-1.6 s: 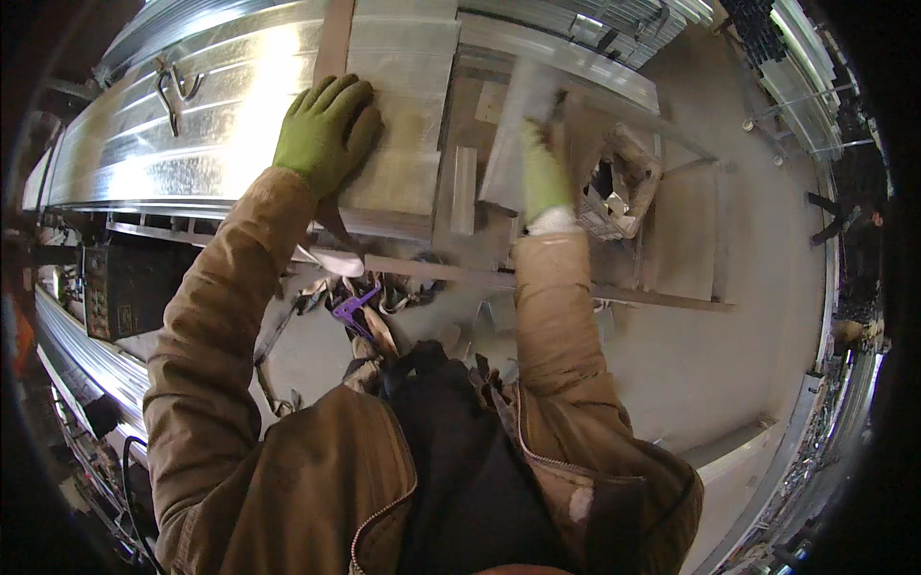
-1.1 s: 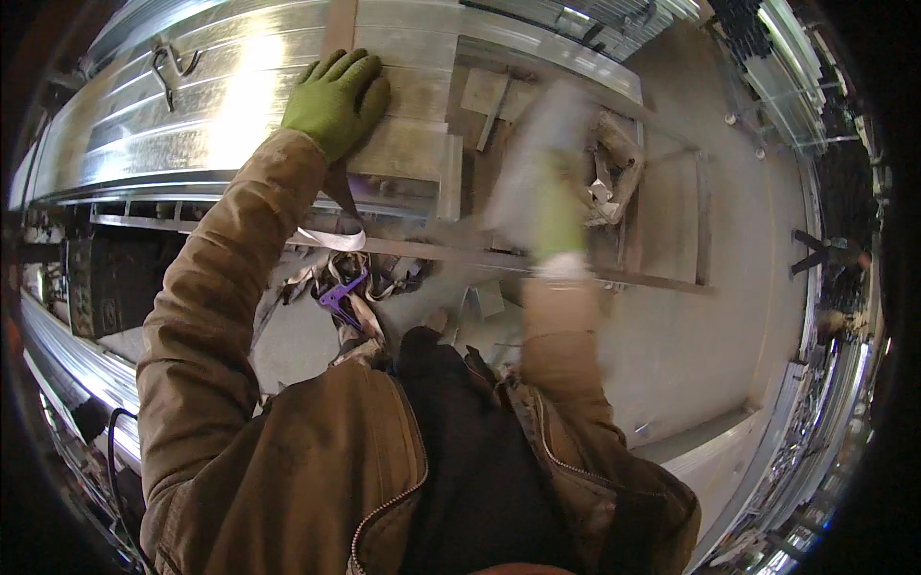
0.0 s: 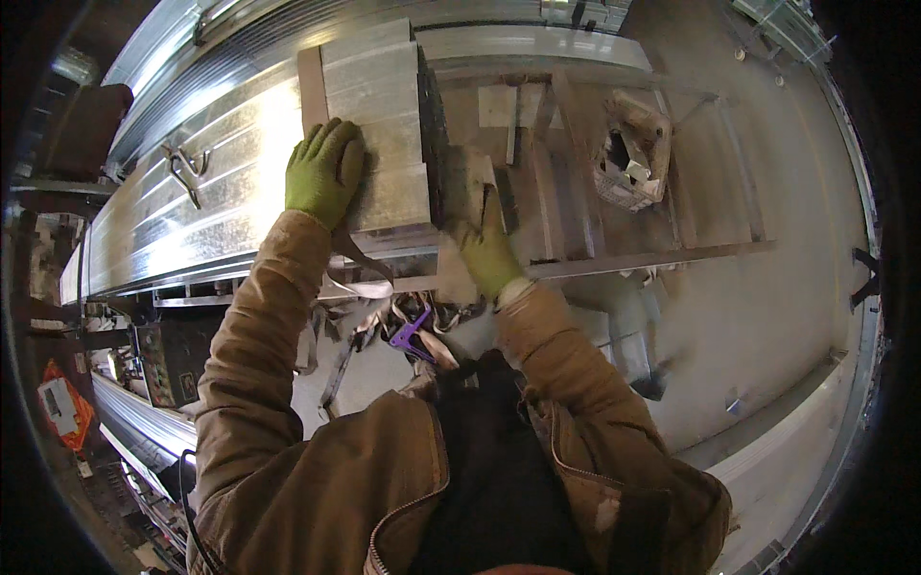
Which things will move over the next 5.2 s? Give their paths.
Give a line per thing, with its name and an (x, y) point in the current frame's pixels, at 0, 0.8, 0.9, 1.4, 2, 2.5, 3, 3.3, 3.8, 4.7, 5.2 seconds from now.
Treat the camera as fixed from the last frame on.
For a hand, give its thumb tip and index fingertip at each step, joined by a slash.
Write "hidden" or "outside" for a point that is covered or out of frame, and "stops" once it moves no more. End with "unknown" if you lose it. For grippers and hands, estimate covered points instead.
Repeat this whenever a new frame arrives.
short wide square metal tube: (463, 223) (467, 119) (477, 117) (295, 386) (321, 514) (342, 523) (254, 467) (216, 425) (189, 393) (212, 499) (208, 514)
large metal tin snips: (183, 167) (183, 167) (183, 167) (183, 167) hidden hidden hidden hidden hidden (127, 298) (153, 413)
short thin square metal tube: hidden (280, 363) (280, 363) (280, 363) (280, 363) (280, 363) (274, 360) (229, 403) (207, 383) (208, 488) (201, 501)
left hand: (355, 146)/(351, 129) (367, 146)/(358, 128) (365, 144)/(354, 123) (298, 385)/(309, 357) (333, 503)/(344, 504) (334, 518)/(350, 526) (245, 472)/(258, 469) (204, 425)/(218, 413) (171, 401)/(184, 391) (205, 509)/(211, 500) (199, 515)/(206, 509)
right hand: (464, 215)/(490, 184) (463, 107)/(487, 83) (471, 111)/(504, 77) (310, 409)/(285, 372) (253, 399)/(253, 382) (271, 375)/(278, 362) (281, 368)/(287, 362) (238, 408)/(242, 401) (161, 308)/(160, 295) (153, 298)/(162, 285) (161, 413)/(163, 409)

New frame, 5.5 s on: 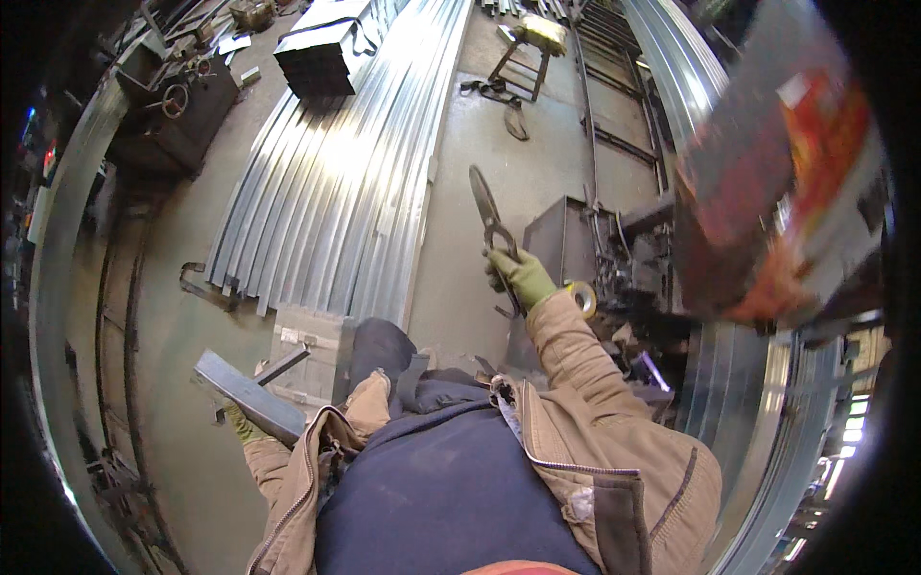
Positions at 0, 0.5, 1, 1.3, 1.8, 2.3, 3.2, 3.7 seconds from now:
short wide square metal tube: (250, 397) (307, 177) (442, 49) (485, 21) (527, 3) outside outside outside
large metal tin snips: (498, 237) (535, 182) (588, 169) (630, 90) (639, 83) (648, 16) outside outside
short thin square metal tube: (268, 377) (329, 170) (464, 55) (502, 26) (540, 7) outside outside outside
left hand: (248, 362)/(258, 353) (315, 135)/(317, 146) (445, 37)/(436, 45) (490, 12)/(478, 17) outside outside outside outside
right hand: (492, 255)/(488, 256) (529, 189)/(532, 193) (581, 171)/(581, 176) (622, 93)/(622, 97) (634, 83)/(633, 89) (642, 17)/(641, 19) outside outside

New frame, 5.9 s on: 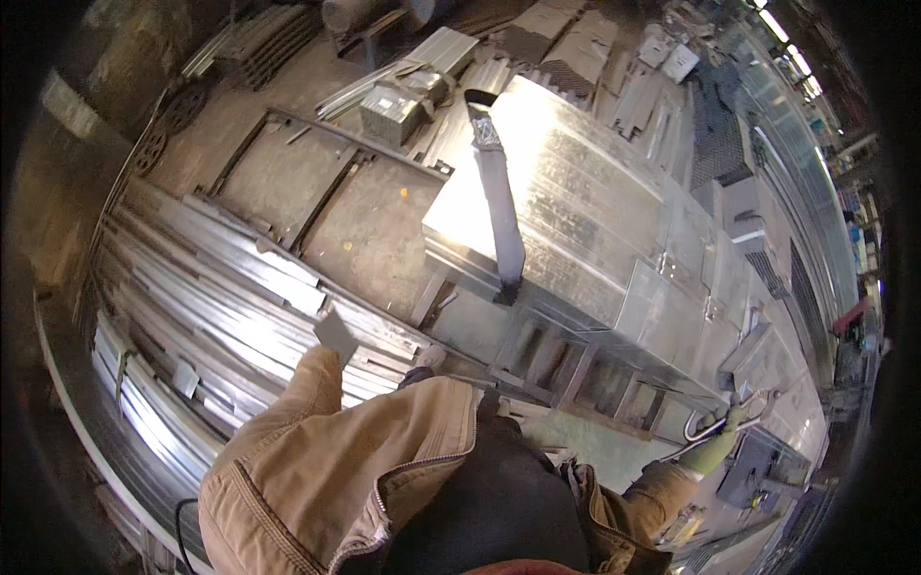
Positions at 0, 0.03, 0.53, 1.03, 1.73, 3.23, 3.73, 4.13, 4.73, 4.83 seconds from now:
short wide square metal tube: (744, 349) (744, 349) (744, 349) (744, 349) (744, 349) (541, 189) (371, 154) (449, 117) (484, 115) (478, 116)
large metal tin snips: (741, 410) (739, 412) (727, 406) (687, 480) (686, 462) hidden hidden hidden (682, 282) (682, 282)
black webbing lifting sling: (494, 187) (494, 187) (494, 187) (502, 174) (510, 166) (620, 181) stops
left hand: (338, 328)/(336, 335) (340, 328)/(337, 334) (449, 140)/(432, 122) (503, 105)/(505, 94) (557, 55)/(560, 60) (485, 192)/(488, 174) (368, 132)/(365, 138) (454, 93)/(447, 88) (478, 81)/(469, 79) (476, 89)/(465, 86)
right hand: (741, 407)/(733, 401) (739, 407)/(731, 400) (702, 411)/(696, 402) (659, 481)/(657, 472) (651, 470)/(646, 462) (540, 255)/(573, 206) (578, 224)/(594, 213) (575, 234)/(592, 219) (565, 232)/(585, 216) (565, 229)/(586, 213)

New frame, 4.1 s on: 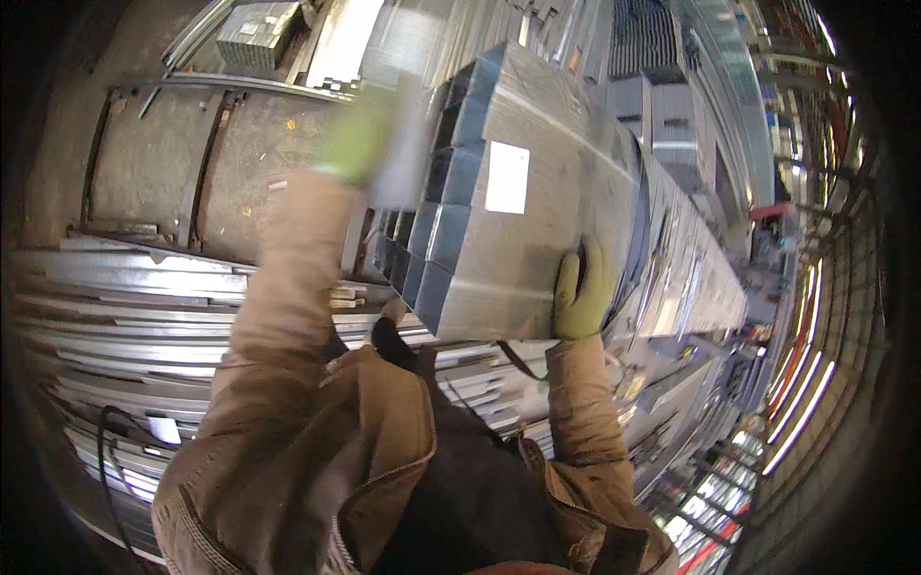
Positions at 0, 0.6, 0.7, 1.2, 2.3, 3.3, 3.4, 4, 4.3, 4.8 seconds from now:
short wide square metal tube: (403, 115) (453, 100) (441, 97) (568, 131) (584, 223) (626, 201) stops
large metal tin snips: hidden (654, 273) (654, 273) (654, 273) (650, 282) (688, 334) (689, 317) (663, 272) (651, 256) (647, 238)
left hand: (409, 75)/(380, 46) (445, 45)/(413, 23) (436, 52)/(403, 31) (592, 93)/(555, 66) (586, 179)/(602, 165) (672, 303)/(678, 264) (659, 312)/(663, 271) (623, 290)/(621, 250) (630, 248)/(613, 210) (627, 186)/(605, 189)
right hand: (573, 260)/(589, 239) (562, 258)/(582, 236) (563, 257)/(584, 235) (581, 262)/(595, 246) (626, 282)/(636, 263) (659, 334)/(662, 309) (650, 317)/(653, 291) (624, 263)/(624, 242) (616, 248)/(621, 234) (623, 234)/(620, 215)

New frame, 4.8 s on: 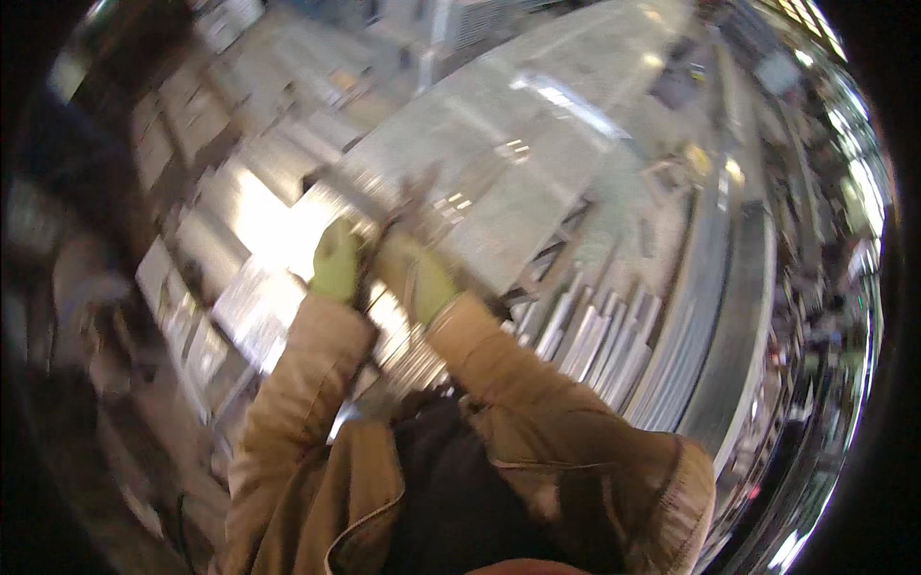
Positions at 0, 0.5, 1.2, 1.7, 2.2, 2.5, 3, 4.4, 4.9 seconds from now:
large metal tin snips: (399, 223) (407, 217) (409, 215) (436, 207) (415, 212) (404, 200) (398, 199) (516, 240) (570, 268)
bent sheet metal corner protector: (397, 158) (397, 158) (397, 158) (397, 158) (397, 158) (397, 158) (397, 158) (383, 155) (374, 150)
thin steel packing band: (453, 202) (453, 202) (453, 202) (453, 202) (453, 202) (453, 202) (453, 202) (465, 217) (536, 229)
left hand: (347, 221)/(360, 227) (398, 281)/(371, 241) (412, 308)/(390, 253) (478, 280)/(433, 242) (422, 271)/(412, 238) (407, 239)/(384, 204) (438, 298)/(399, 236) (352, 126)/(356, 141) (330, 121)/(332, 124)
right hand: (395, 240)/(380, 230) (388, 234)/(373, 238) (383, 226)/(370, 235) (426, 230)/(425, 243) (404, 246)/(393, 250) (400, 235)/(383, 236) (397, 240)/(375, 243) (508, 273)/(522, 259) (547, 299)/(554, 286)

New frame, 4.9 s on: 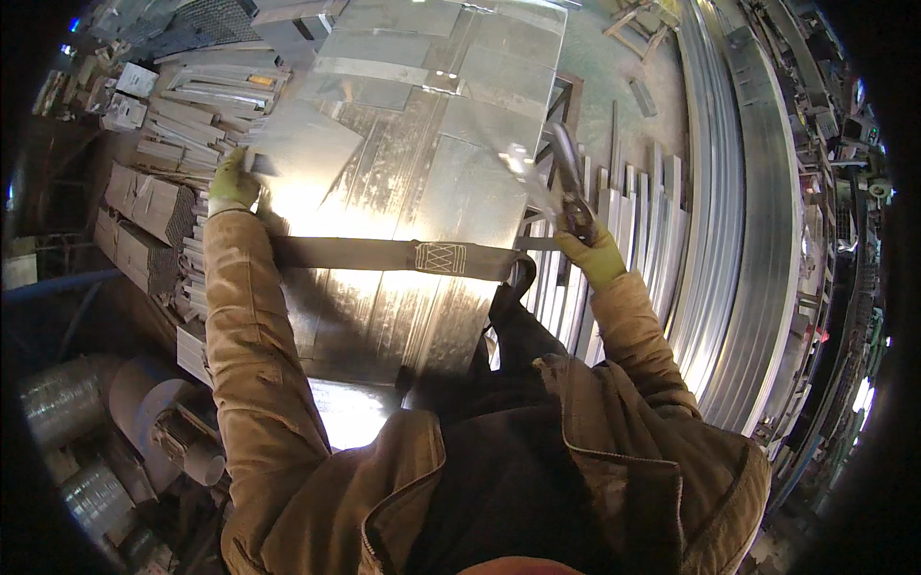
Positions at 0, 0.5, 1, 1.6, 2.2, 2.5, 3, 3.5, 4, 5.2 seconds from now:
large metal tin snips: (573, 194) (592, 267) (547, 263) (557, 258) (631, 258) (699, 268) (882, 322) hidden (623, 125) (697, 28)
bent sheet metal corner protector: (305, 151) (226, 221) (246, 143) (321, 156) (215, 280) (152, 290) (480, 192) (643, 170) stops
bent sheet metal corner protector: (479, 175) (479, 175) (479, 175) (479, 175) (479, 175) (479, 175) (479, 175) (483, 183) (480, 187) (643, 96)
thin steel packing band: (515, 158) (564, 245) (519, 237) (526, 219) (582, 293) (608, 334) (699, 310) (852, 262) hidden hidden
left hand: (245, 153)/(250, 152) (218, 227)/(218, 227) (192, 204)/(201, 197) (231, 177)/(217, 182) (150, 312)/(156, 290) (49, 318)/(41, 282) unknown
right hand: (559, 237)/(562, 217) (571, 275)/(573, 273) (527, 281)/(528, 275) (532, 271)/(529, 264) (610, 267)/(611, 264) (673, 280)/(676, 278) (875, 291)/(875, 288) unknown

